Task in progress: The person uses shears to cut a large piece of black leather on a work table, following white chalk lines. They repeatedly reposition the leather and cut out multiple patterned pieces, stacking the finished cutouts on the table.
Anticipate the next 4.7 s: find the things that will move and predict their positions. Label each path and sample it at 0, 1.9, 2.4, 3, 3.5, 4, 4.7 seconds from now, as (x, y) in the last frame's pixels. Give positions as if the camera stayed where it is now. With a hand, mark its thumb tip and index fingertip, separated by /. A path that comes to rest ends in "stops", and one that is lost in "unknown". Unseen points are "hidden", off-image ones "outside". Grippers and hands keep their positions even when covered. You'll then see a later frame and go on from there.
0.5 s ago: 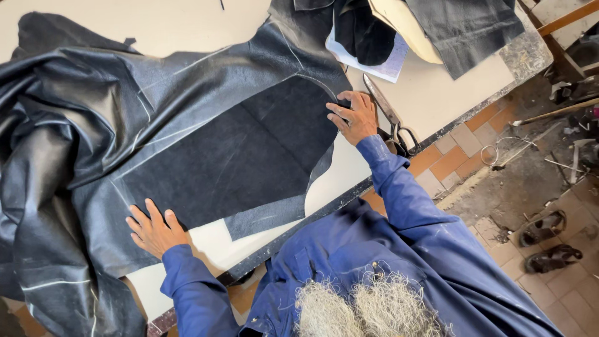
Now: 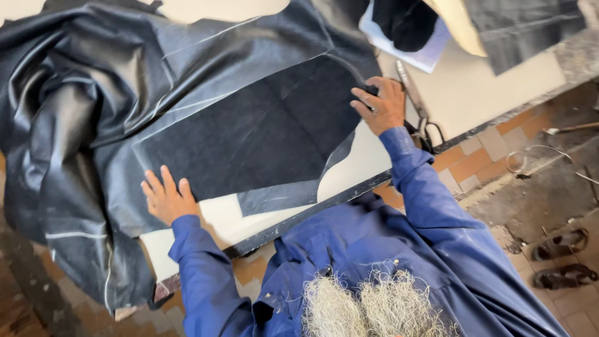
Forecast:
large metal shears with black handles: (419, 108) (420, 110) (382, 183) (358, 163) (351, 167) (354, 163) (365, 151)
left hand: (185, 179)/(163, 166) (355, 206)/(354, 203) (340, 108)/(342, 91) (358, 112)/(365, 84) (359, 111)/(366, 84) (360, 110)/(366, 84) (358, 105)/(364, 78)
right hand: (354, 105)/(354, 93) (417, 133)/(428, 137) (384, 190)/(379, 208) (349, 174)/(344, 192) (350, 170)/(338, 187) (350, 167)/(340, 185) (359, 157)/(356, 177)

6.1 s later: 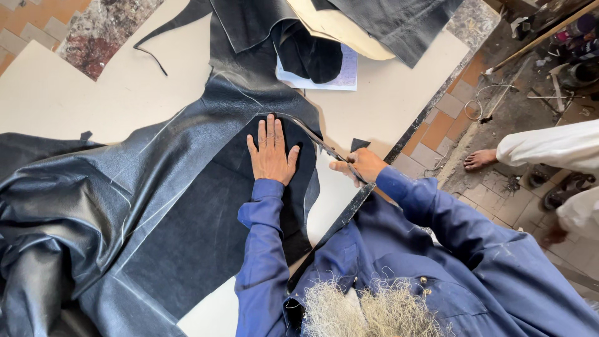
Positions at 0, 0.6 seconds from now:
large metal shears with black handles: (332, 153) (323, 139)
right hand: (330, 166)/(349, 176) (326, 153)/(350, 160)

